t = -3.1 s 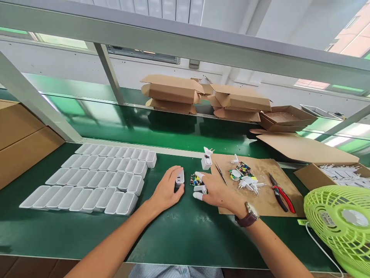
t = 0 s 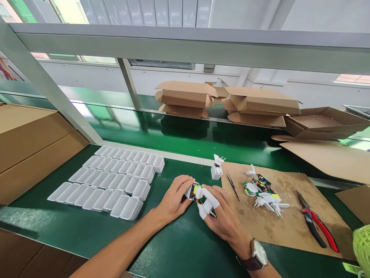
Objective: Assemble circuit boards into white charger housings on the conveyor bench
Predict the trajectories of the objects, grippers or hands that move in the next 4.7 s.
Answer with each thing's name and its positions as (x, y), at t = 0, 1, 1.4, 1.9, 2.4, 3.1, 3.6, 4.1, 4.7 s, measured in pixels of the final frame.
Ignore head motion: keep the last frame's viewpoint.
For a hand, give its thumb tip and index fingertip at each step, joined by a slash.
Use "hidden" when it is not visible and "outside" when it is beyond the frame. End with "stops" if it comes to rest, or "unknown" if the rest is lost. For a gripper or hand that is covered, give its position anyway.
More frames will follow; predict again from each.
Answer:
white charger housing: (189, 192) (199, 193) (195, 197) (195, 196) (190, 197) (192, 197) (198, 196) stops
circuit board with white plug: (198, 193) (195, 197) (190, 188) (191, 189) (187, 193) (187, 196) (199, 181) (199, 183) (197, 184)
left hand: (191, 194)/(196, 180) (193, 199)/(199, 184) (192, 192)/(192, 175) (196, 200)/(186, 171) (191, 196)/(189, 178) (188, 200)/(189, 183) (196, 207)/(192, 182) (194, 203)/(195, 184) (193, 201)/(191, 178)
right hand: (207, 203)/(203, 188) (208, 198)/(203, 186) (200, 202)/(192, 194) (203, 202)/(193, 195) (200, 202)/(195, 193) (199, 203)/(194, 191) (205, 191)/(198, 187) (202, 193)/(194, 191) (196, 198)/(197, 195)

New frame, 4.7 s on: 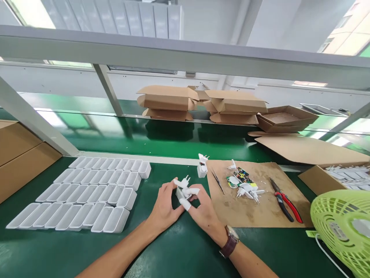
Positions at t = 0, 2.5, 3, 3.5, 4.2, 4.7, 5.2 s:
white charger housing: (184, 193) (194, 170) stops
white charger housing: (116, 220) (116, 220) (116, 220) (116, 220) (172, 196) (177, 204) (177, 203)
circuit board with white plug: hidden hidden hidden (274, 158) (274, 158) (258, 148) (245, 140)
right hand: (183, 198)/(185, 194) (195, 195)/(187, 186) (193, 196)/(184, 188) (187, 203)/(179, 198) (211, 181)/(203, 171) unknown

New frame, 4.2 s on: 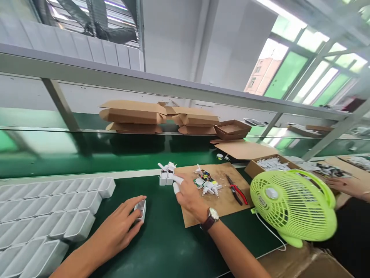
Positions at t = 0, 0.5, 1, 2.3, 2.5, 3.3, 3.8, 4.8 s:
white charger housing: (139, 210) (146, 218) (146, 216) (140, 206) (141, 207) (139, 208) (140, 208) (147, 207)
circuit board with white plug: (222, 157) (212, 151) (204, 147) (154, 191) (147, 196) (142, 200) (141, 200) (133, 202)
left hand: (138, 218)/(138, 221) (145, 227)/(147, 203) (144, 224)/(147, 202) (144, 217)/(137, 191) (143, 215)/(139, 192) (141, 214)/(141, 193) (142, 214)/(141, 192) (144, 211)/(138, 192)

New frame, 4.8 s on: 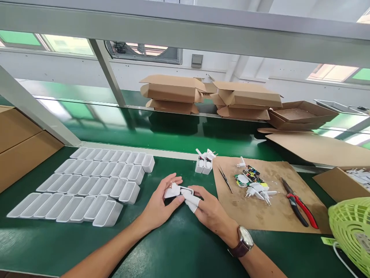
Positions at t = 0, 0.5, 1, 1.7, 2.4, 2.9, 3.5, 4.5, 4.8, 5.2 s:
white charger housing: (184, 193) (186, 196) (185, 196) (186, 200) (183, 194) (185, 168) (193, 167) stops
circuit board with white plug: (175, 191) (178, 192) (176, 192) (184, 181) (188, 177) (183, 156) hidden hidden hidden hidden
white charger housing: (148, 163) (148, 163) (148, 163) (148, 163) (148, 163) (148, 163) hidden (183, 193) (188, 191) (176, 189)
circuit board with white plug: (252, 173) (252, 173) (252, 173) (252, 173) (252, 173) (252, 173) (252, 173) (253, 172) (266, 166) (192, 192)
left hand: (181, 196)/(176, 175) (179, 196)/(175, 193) (177, 194)/(173, 196) (189, 211)/(182, 184) (184, 203)/(181, 181) (186, 175)/(182, 158) (168, 172)/(170, 159) (182, 201)/(184, 192) (178, 198)/(182, 192) (177, 193)/(178, 177)
right hand: (193, 202)/(182, 195) (191, 203)/(183, 194) (190, 202)/(185, 191) (191, 198)/(183, 193) (189, 195)/(184, 187) (212, 175)/(215, 163) (213, 178)/(213, 162) (253, 163)/(257, 169) (265, 157)/(258, 162) (198, 181)/(199, 184)

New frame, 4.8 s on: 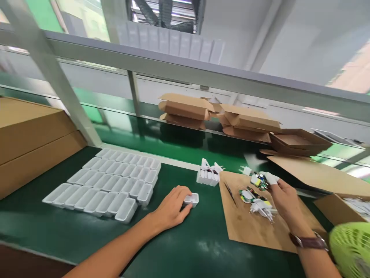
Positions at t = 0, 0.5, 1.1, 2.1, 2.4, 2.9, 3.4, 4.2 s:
white charger housing: (191, 199) (181, 196) (180, 197) (183, 199) (182, 192) (184, 193) stops
circuit board with white plug: (260, 180) (195, 201) (193, 200) (201, 189) (200, 191) (194, 194) stops
left hand: (183, 205)/(187, 199) (182, 200)/(184, 185) (185, 204)/(183, 184) (188, 204)/(187, 192) (184, 202)/(181, 181) (184, 200)/(187, 181) stops
right hand: (259, 172)/(253, 177) (201, 190)/(202, 193) (199, 210)/(192, 199) (206, 196)/(206, 180) (205, 198)/(206, 182) (202, 205)/(199, 190) stops

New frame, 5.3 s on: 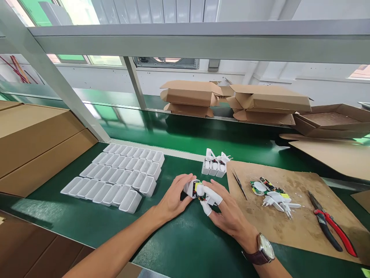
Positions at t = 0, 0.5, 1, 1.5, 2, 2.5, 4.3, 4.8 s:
white charger housing: (191, 188) (192, 189) (191, 188) (192, 188) (191, 188) (192, 189) (198, 199) (195, 198)
circuit board with white plug: (199, 190) (200, 190) (201, 189) (199, 189) (199, 188) (199, 190) (199, 204) (193, 188)
circuit board with white plug: hidden hidden hidden (296, 161) (296, 161) (296, 161) (264, 177) (259, 190)
left hand: (192, 193)/(194, 175) (193, 194)/(194, 175) (193, 194)/(194, 175) (194, 195)/(194, 175) (194, 195)/(194, 175) (194, 196)/(195, 176) (199, 206)/(200, 183) (194, 189)/(194, 173)
right hand: (209, 200)/(204, 186) (209, 202)/(205, 187) (209, 201)/(205, 187) (209, 200)/(206, 184) (209, 201)/(206, 185) (209, 201)/(205, 185) (270, 181)/(268, 182) (209, 207)/(196, 196)

